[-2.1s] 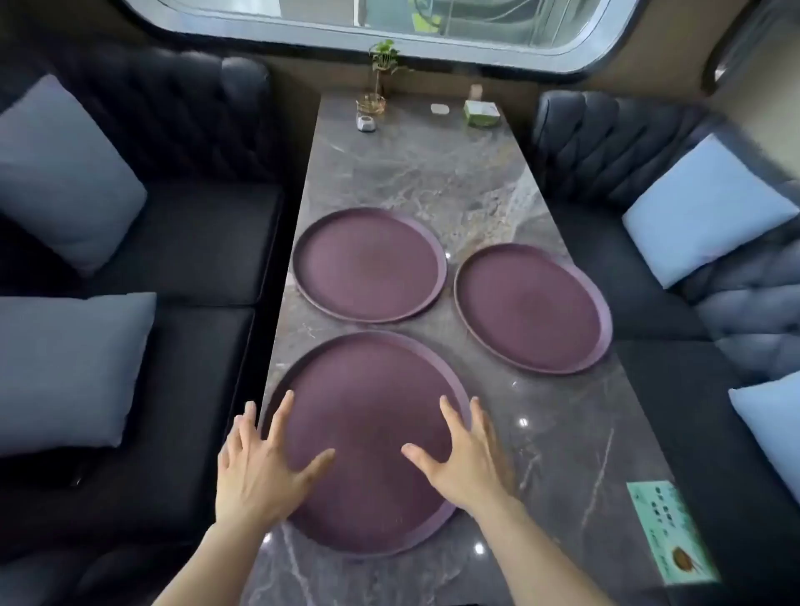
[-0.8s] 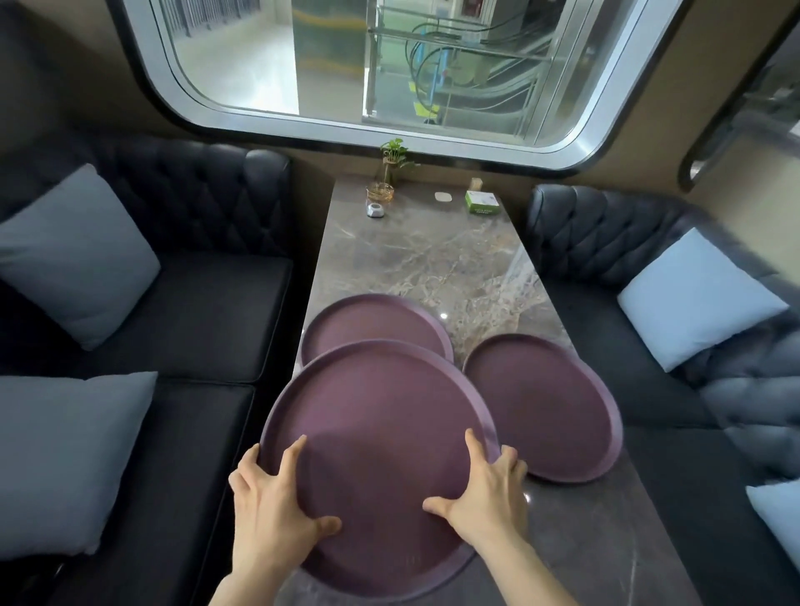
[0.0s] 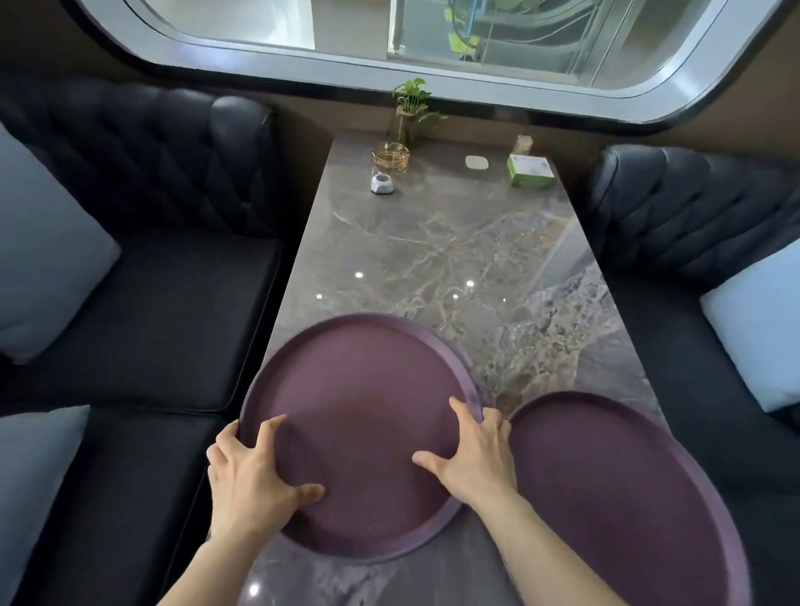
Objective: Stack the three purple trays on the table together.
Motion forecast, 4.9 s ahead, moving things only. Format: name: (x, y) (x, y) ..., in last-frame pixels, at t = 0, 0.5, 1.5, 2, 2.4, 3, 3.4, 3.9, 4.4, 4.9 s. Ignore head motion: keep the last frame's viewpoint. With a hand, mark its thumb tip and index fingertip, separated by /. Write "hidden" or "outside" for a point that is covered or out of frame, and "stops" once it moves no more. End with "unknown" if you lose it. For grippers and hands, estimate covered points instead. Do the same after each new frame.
round purple tray: (361, 437) (364, 445) outside outside outside outside outside outside outside hidden
round purple tray: (619, 512) (619, 512) (619, 512) (619, 512) (616, 532) (627, 527) outside outside outside outside
right hand: (414, 449)/(457, 394) (434, 469)/(473, 404) outside outside (742, 597)/(795, 581) (799, 605)/outside outside outside outside outside

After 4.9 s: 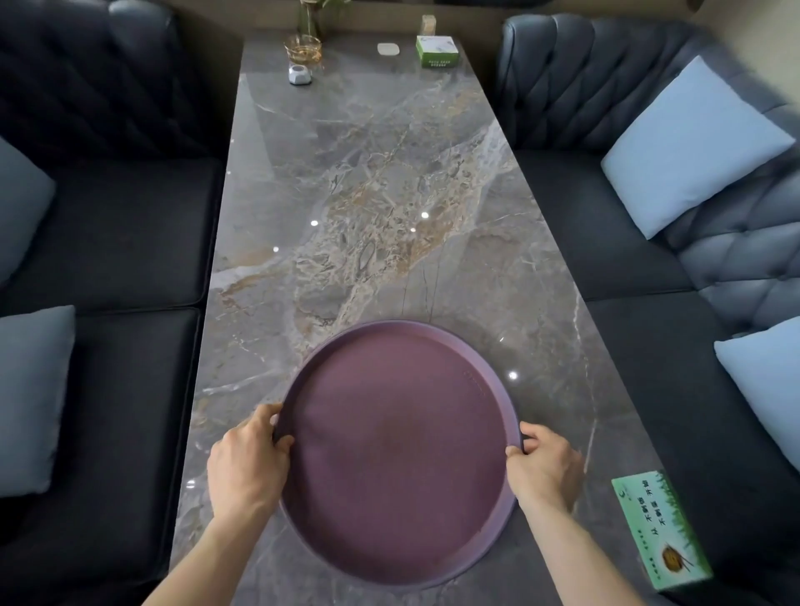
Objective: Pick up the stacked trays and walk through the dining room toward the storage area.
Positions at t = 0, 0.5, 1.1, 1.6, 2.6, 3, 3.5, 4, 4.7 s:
round purple tray: (399, 454) (400, 444) (399, 438) (401, 437) (449, 292) (477, 149) (646, 212) hidden hidden
left hand: (287, 438)/(282, 407) (286, 432)/(280, 408) (288, 425)/(279, 406) (332, 433)/(283, 403) (364, 266)/(285, 218) (345, 93)/(221, 17) (465, 84)/outside unknown
right hand: (514, 451)/(517, 426) (511, 443)/(518, 419) (518, 441)/(520, 423) (480, 447)/(525, 412) (557, 270)/(611, 238) (653, 99)/(736, 59) outside unknown

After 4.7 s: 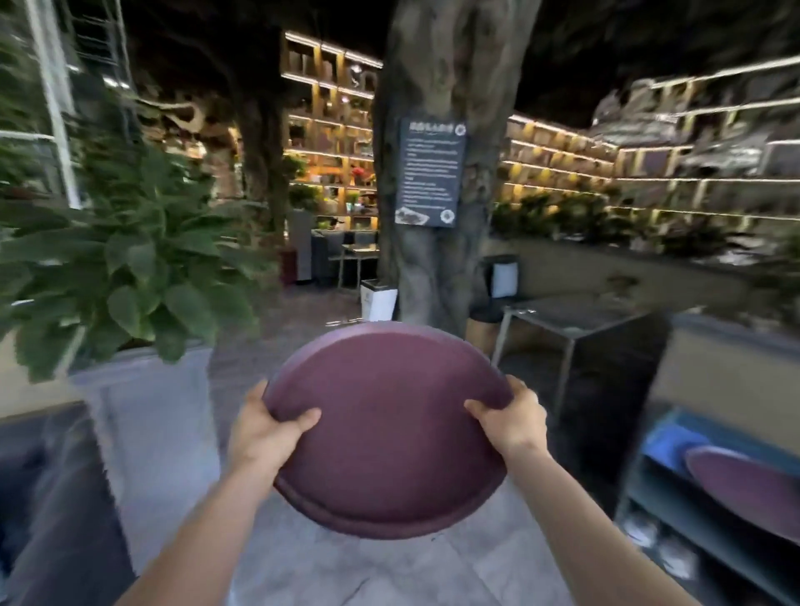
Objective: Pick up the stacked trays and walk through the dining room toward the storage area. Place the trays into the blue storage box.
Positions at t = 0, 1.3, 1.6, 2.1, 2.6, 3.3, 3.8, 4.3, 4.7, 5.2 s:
round purple tray: (388, 427) (682, 455) (736, 442) (779, 423) (760, 427) (757, 477) (757, 488) stops
left hand: (323, 414)/(285, 395) (630, 409)/(600, 376) (680, 400)/(646, 369) (724, 390)/(686, 365) (719, 402)/(689, 386) (715, 454)/(685, 439) (714, 463)/(690, 448) (713, 462)/(689, 446) (719, 469)/(690, 445) (714, 471)/(688, 447)
right hand: (464, 401)/(491, 386) (787, 479)/outside outside outside outside outside outside outside outside outside

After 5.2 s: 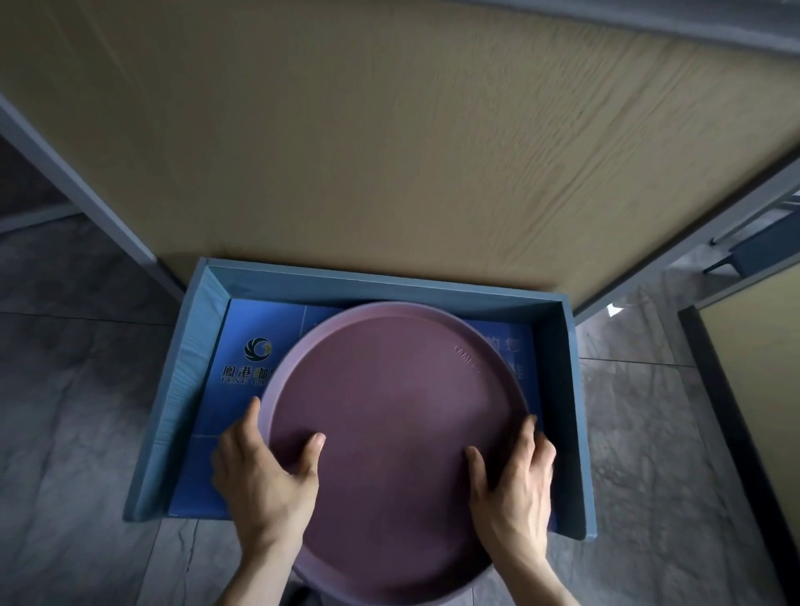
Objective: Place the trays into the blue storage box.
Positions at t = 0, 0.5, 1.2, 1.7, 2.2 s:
round purple tray: (394, 452) (394, 457) (397, 456) (375, 454) (369, 455)
left hand: (321, 445)/(256, 411) (341, 445)/(246, 408) (274, 371)/(273, 366) (278, 412)/(254, 368) (357, 465)/(323, 393)
right hand: (468, 453)/(532, 418) (452, 464)/(526, 425) (521, 439)/(537, 425) (472, 432)/(508, 390) (442, 454)/(472, 410)

